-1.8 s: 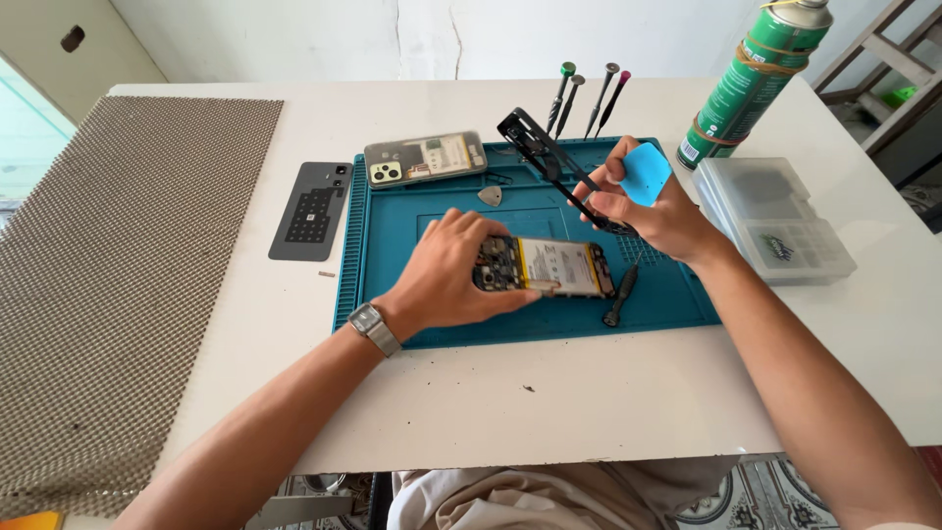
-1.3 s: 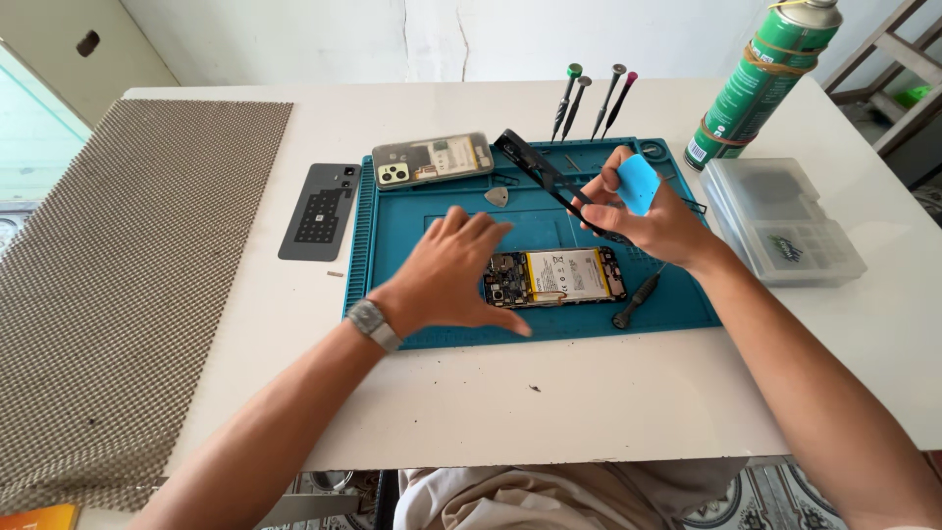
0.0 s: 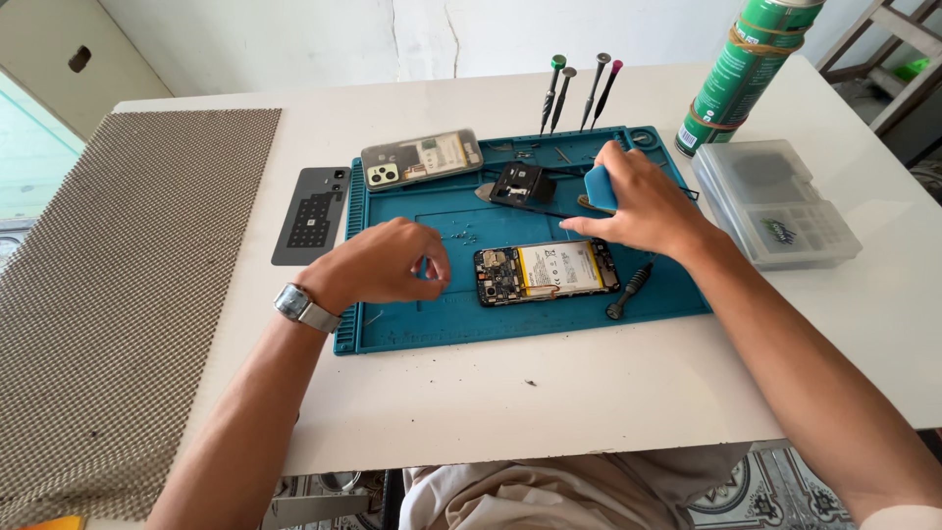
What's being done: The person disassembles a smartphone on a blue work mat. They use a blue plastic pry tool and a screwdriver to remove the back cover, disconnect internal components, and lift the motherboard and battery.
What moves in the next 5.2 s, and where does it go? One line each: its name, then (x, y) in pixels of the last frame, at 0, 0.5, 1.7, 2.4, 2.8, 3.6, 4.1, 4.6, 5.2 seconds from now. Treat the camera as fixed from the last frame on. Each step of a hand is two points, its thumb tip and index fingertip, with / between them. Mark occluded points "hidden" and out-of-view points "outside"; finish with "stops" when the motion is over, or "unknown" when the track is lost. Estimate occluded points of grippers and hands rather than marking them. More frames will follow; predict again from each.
black screwdriver: (631, 289) (631, 289) (535, 219) (527, 216) (490, 242) (490, 248) (505, 226) (502, 240) (492, 241)
left hand: (437, 289)/(442, 282) (449, 219)/(445, 208) (446, 220)/(443, 218) (442, 225)/(437, 226) (432, 214)/(433, 217) (449, 261)/(450, 232) (414, 244)/(409, 238) (424, 231)/(426, 229) (443, 258)/(440, 248)
right hand: (564, 232)/(603, 180) (578, 223)/(629, 154) (530, 233)/(527, 221) (521, 225)/(522, 210) (492, 251)/(489, 237) (481, 258)/(476, 242) (509, 228)/(504, 218) (503, 246)/(498, 237) (492, 243)/(486, 233)

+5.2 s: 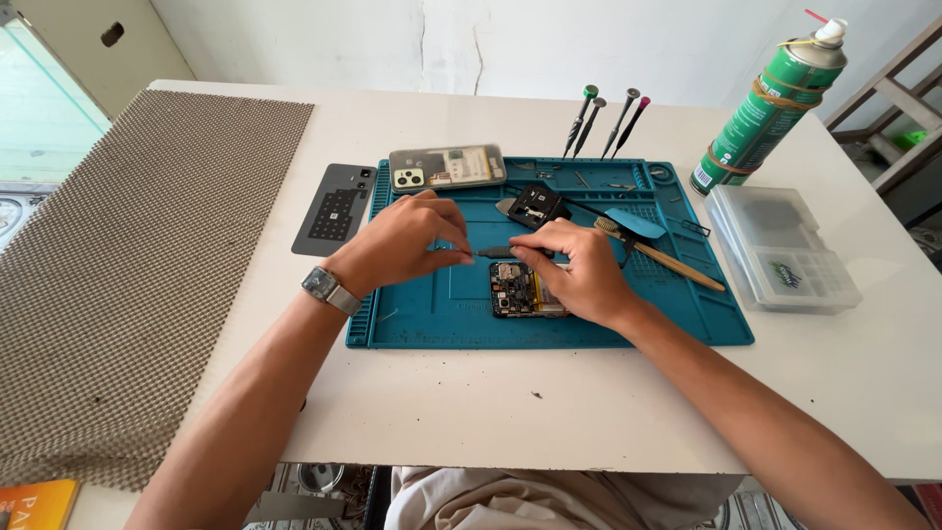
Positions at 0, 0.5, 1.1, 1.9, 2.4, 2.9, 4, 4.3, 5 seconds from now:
opened smartphone with exposed battery: (555, 293) (555, 293) (555, 293) (555, 293) (555, 293) (555, 293) (523, 289) stops
black phone midframe: (567, 221) (567, 221) (567, 221) (567, 221) (567, 221) (567, 221) (567, 221) (572, 225) (535, 229)
black screwdriver: (518, 253) (489, 257) (484, 262) (463, 251) (509, 237) (513, 229) (667, 215) hidden hidden
left hand: (466, 265)/(464, 255) (430, 219)/(422, 224) (415, 233)/(424, 225) (424, 260)/(432, 244) (411, 253)/(415, 246) (425, 223)/(421, 219) (476, 318)/(472, 257) (480, 321)/(476, 259) (472, 252)/(474, 199)
right hand: (516, 256)/(512, 246) (486, 262)/(487, 252) (480, 269)/(479, 258) (460, 255)/(460, 244) (508, 236)/(502, 227) (511, 227)/(506, 217) (655, 221)/(658, 202) (598, 268)/(602, 258) (595, 261)/(601, 257)

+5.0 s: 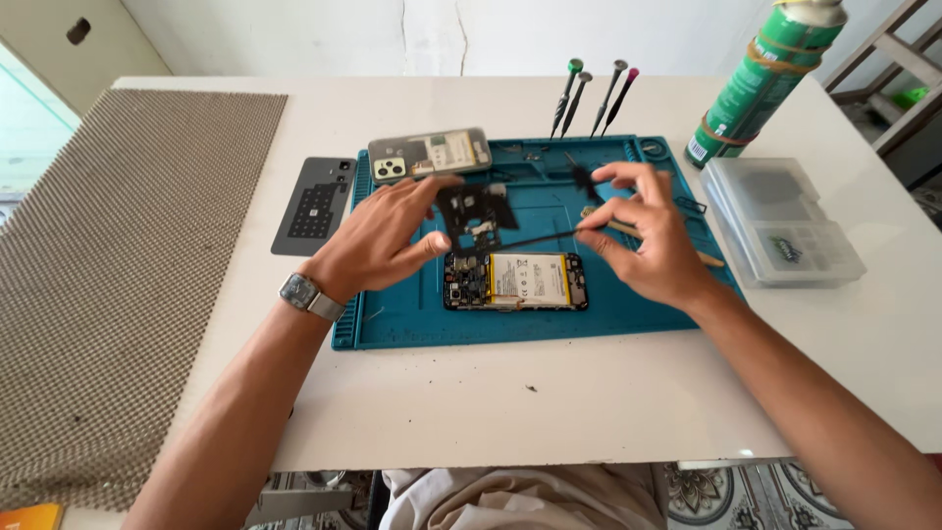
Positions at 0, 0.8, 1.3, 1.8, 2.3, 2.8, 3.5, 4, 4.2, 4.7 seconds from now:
black phone midframe: (518, 211) (556, 189) (555, 195) (553, 196) (552, 197) (552, 199) (553, 207) (548, 205) (543, 203) (527, 191)
left hand: (449, 240)/(451, 183) (471, 349)/(470, 290) (464, 353)/(472, 291) (469, 345)/(475, 278) (466, 341)/(469, 268) (453, 305)/(440, 225) (433, 252)/(417, 216) (434, 256)/(418, 218) (436, 255)/(421, 218) (452, 274)/(447, 153)
right hand: (580, 240)/(586, 236) (592, 224)/(602, 217) (592, 233)/(596, 225) (590, 235)/(595, 225) (592, 235)/(596, 226) (590, 242)/(594, 230) (590, 249)/(591, 233) (590, 249)/(591, 230) (590, 245)/(593, 235) (582, 233)/(587, 219)

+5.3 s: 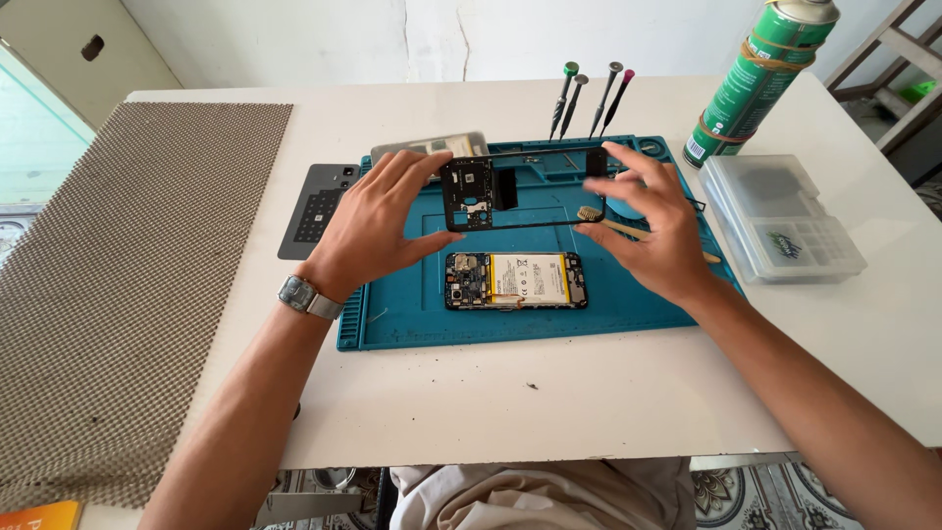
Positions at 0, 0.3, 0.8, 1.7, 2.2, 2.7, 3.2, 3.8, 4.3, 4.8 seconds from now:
black phone midframe: (524, 188) (525, 187) (524, 190) (517, 226) (490, 224) (495, 230) (498, 231) (499, 231) (493, 232) (479, 228)
left hand: (460, 238)/(445, 151) (459, 240)/(439, 166) (459, 239)/(441, 168) (454, 275)/(442, 197) (445, 260)/(423, 200) (449, 272)/(427, 218) (450, 279)/(426, 227) (450, 280)/(424, 226) (444, 276)/(427, 217) (439, 271)/(415, 206)
right hand: (581, 232)/(590, 188) (579, 227)/(629, 149) (570, 245)/(612, 156) (561, 290)/(581, 179) (526, 323)/(514, 301) (516, 319)/(512, 299) (513, 317)/(510, 296) (514, 319)/(512, 296) (496, 316)/(495, 302) (479, 305)/(490, 307)

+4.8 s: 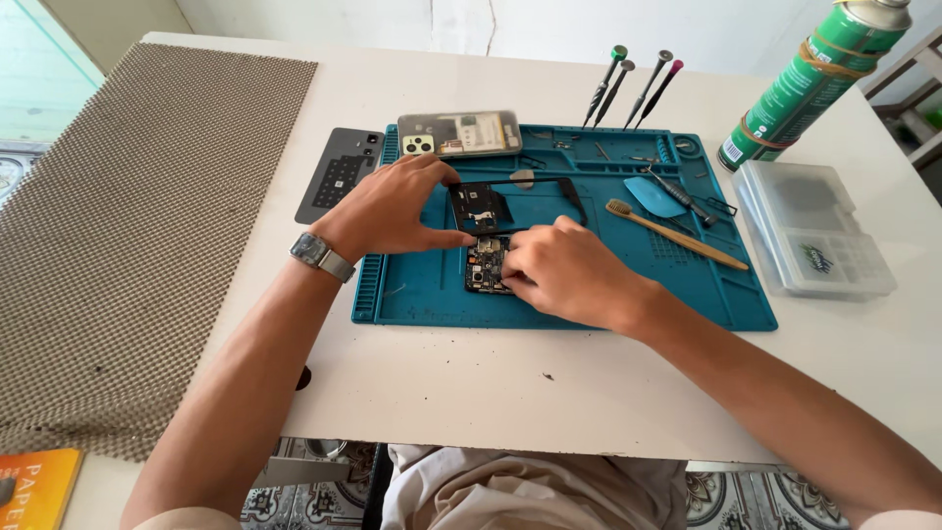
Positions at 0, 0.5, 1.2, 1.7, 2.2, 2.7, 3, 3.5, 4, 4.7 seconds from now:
opened smartphone with exposed battery: (533, 266) (533, 266) (533, 266) (533, 266) (533, 266) (533, 266) (533, 266) (533, 266) (540, 267) (558, 181)
black phone midframe: (518, 206) (520, 205) (528, 202) (528, 202) (528, 202) (540, 197) (545, 210) (536, 207) stops
blue plastic pry tool: (655, 197) (655, 197) (655, 197) (655, 197) (655, 197) (653, 188) (656, 178) (632, 216) (604, 237) (641, 201)
left hand: (468, 246)/(448, 177) (468, 248)/(448, 180) (410, 156)/(423, 156) (457, 210)/(450, 186) (479, 308)/(482, 224) (497, 307)/(490, 220) (500, 296)/(499, 230) (509, 303)/(502, 215) (492, 309)/(447, 240) (522, 185)/(473, 133)
right hand: (507, 286)/(517, 289) (507, 286)/(524, 286) (427, 181)/(428, 177) (576, 202)/(589, 191) (625, 192)/(655, 169) (633, 202)/(650, 174) (655, 173)/(659, 177) (588, 252)/(630, 238) (575, 310)/(596, 248) (568, 251)/(616, 207)

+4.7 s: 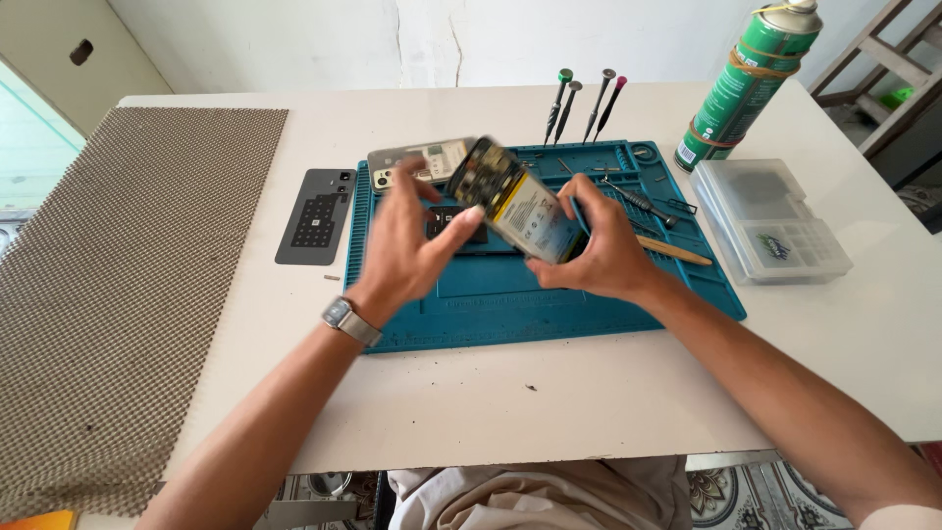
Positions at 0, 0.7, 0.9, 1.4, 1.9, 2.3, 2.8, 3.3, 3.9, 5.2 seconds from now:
opened smartphone with exposed battery: (518, 202) (504, 250) (511, 257) (511, 260) (514, 263) stops
blue plastic pry tool: (580, 215) (581, 203) (594, 211) (570, 187) (561, 191) (569, 189) (566, 190) (555, 200) (569, 188) (562, 185)
left hand: (476, 211)/(430, 167) (519, 243)/(528, 242) (526, 250)/(537, 255) (519, 240)/(535, 248) (521, 243)/(534, 251) (528, 248)/(536, 262) (529, 249)/(536, 265) (529, 251)/(534, 266) (532, 255)/(544, 269) (526, 249)/(534, 262)
right hand: (530, 267)/(568, 221) (551, 219)/(555, 223) (572, 192)/(574, 173) (563, 198)/(571, 202) (557, 206)/(562, 205) (564, 196)/(564, 198) (559, 198)/(567, 201) (548, 213)/(552, 210) (561, 196)/(560, 194) (561, 201)/(562, 204)

